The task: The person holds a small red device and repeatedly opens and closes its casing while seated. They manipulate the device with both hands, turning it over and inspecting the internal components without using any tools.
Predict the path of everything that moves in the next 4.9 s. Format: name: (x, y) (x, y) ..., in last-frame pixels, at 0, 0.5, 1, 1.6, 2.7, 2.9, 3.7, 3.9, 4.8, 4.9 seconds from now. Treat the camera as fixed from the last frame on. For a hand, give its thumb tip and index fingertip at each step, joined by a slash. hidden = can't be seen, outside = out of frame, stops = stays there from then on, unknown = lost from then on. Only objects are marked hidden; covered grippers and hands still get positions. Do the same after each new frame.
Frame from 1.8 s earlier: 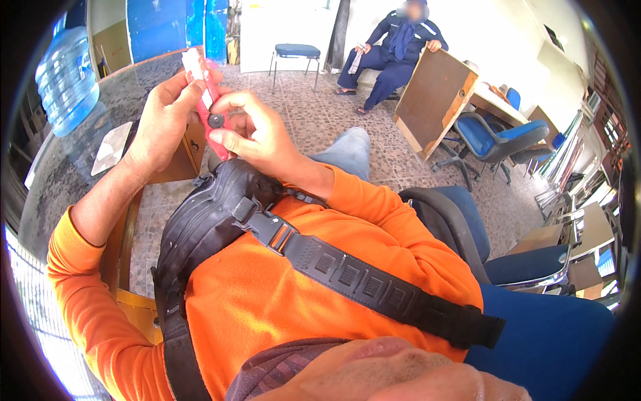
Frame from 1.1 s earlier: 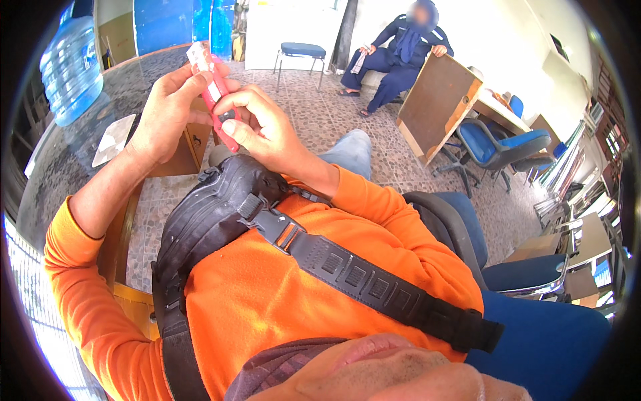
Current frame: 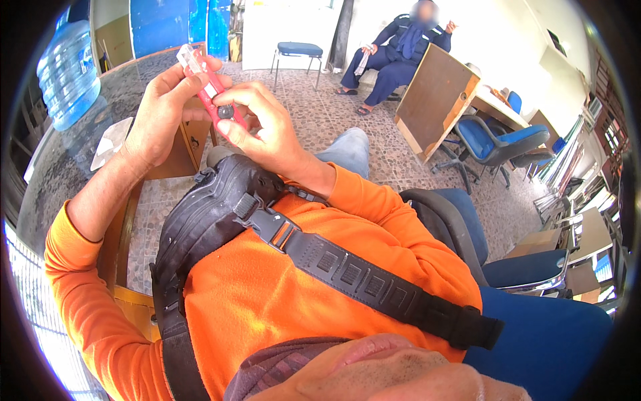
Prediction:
red utility knife: (212, 92) (213, 90) (211, 91) (211, 88) (213, 91) (223, 84) (224, 86) (223, 88) (218, 82) (222, 77)
right hand: (224, 129)/(223, 105) (224, 127)/(226, 103) (222, 130)/(221, 105) (223, 125)/(222, 104) (226, 131)/(230, 106) (235, 127)/(242, 102) (233, 133)/(233, 110) (232, 130)/(231, 108) (231, 118)/(227, 101) (233, 114)/(232, 95)

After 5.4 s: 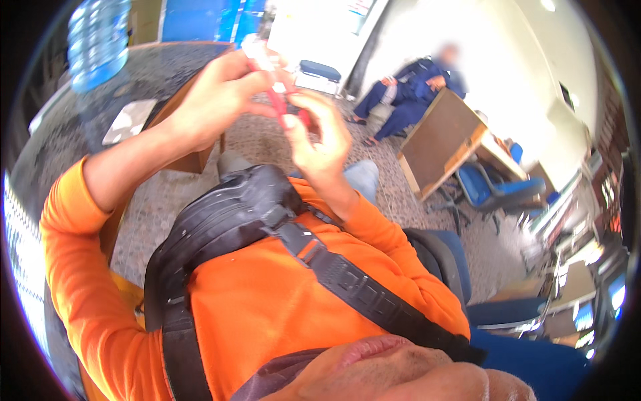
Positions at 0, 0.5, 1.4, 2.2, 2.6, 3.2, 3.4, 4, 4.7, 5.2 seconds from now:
red utility knife: (274, 82) (284, 92) (273, 98) (270, 98) (274, 98) (272, 91) (269, 91) (275, 88) stops
left hand: (274, 74)/(291, 65) (279, 75)/(294, 69) (268, 79)/(285, 73) (265, 79)/(280, 72) (270, 77)/(286, 71) (262, 71)/(281, 65) (257, 70)/(276, 64) (266, 72)/(284, 67) (261, 72)/(282, 64) (275, 78)/(286, 66)
right hand: (287, 118)/(296, 101) (280, 128)/(289, 109) (273, 135)/(278, 115) (270, 139)/(274, 122) (280, 137)/(283, 120) (275, 130)/(288, 113) (275, 130)/(287, 111) (275, 130)/(291, 111) (278, 128)/(287, 111) (280, 121)/(302, 109)

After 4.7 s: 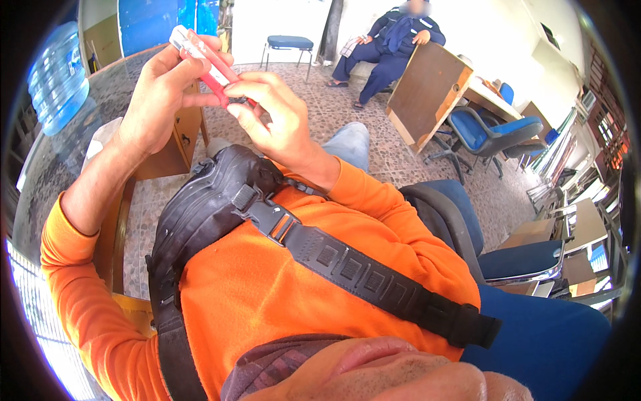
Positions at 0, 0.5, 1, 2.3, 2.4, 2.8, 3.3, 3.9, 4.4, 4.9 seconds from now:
red utility knife: (213, 71) (219, 69) (216, 70) (243, 84) (245, 82) (227, 97) (232, 98) (234, 95) (239, 88) (249, 89)
left hand: (197, 60)/(220, 45) (211, 61)/(224, 46) (199, 50)/(218, 42) (217, 51)/(225, 44) (218, 53)/(225, 43) (204, 57)/(210, 56) (209, 55)/(208, 43) (204, 60)/(205, 60) (211, 62)/(215, 49) (226, 92)/(227, 73)
right hand: (230, 110)/(234, 90) (233, 102)/(253, 85) (234, 106)/(241, 83) (245, 93)/(238, 87) (247, 93)/(239, 86) (224, 114)/(213, 105) (227, 112)/(213, 107) (230, 111)/(218, 105) (238, 100)/(228, 95) (241, 97)/(235, 84)

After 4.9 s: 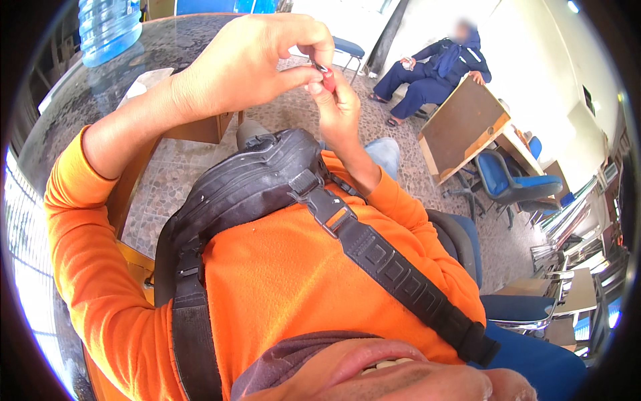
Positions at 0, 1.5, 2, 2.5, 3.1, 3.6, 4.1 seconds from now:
red utility knife: (327, 79) (299, 58) (295, 59) (310, 52) (311, 61) (304, 59) (300, 58)
left hand: (311, 74)/(319, 58) (285, 2)/(284, 12) (277, 4)/(277, 16) (282, 1)/(290, 8) (306, 33)/(325, 28) (302, 34)/(318, 30) (298, 28)/(313, 23)
right hand: (312, 84)/(308, 70) (305, 96)/(316, 69) (300, 97)/(303, 75) (319, 88)/(323, 71) (313, 98)/(319, 79) (309, 94)/(310, 78) (305, 90)/(316, 61)

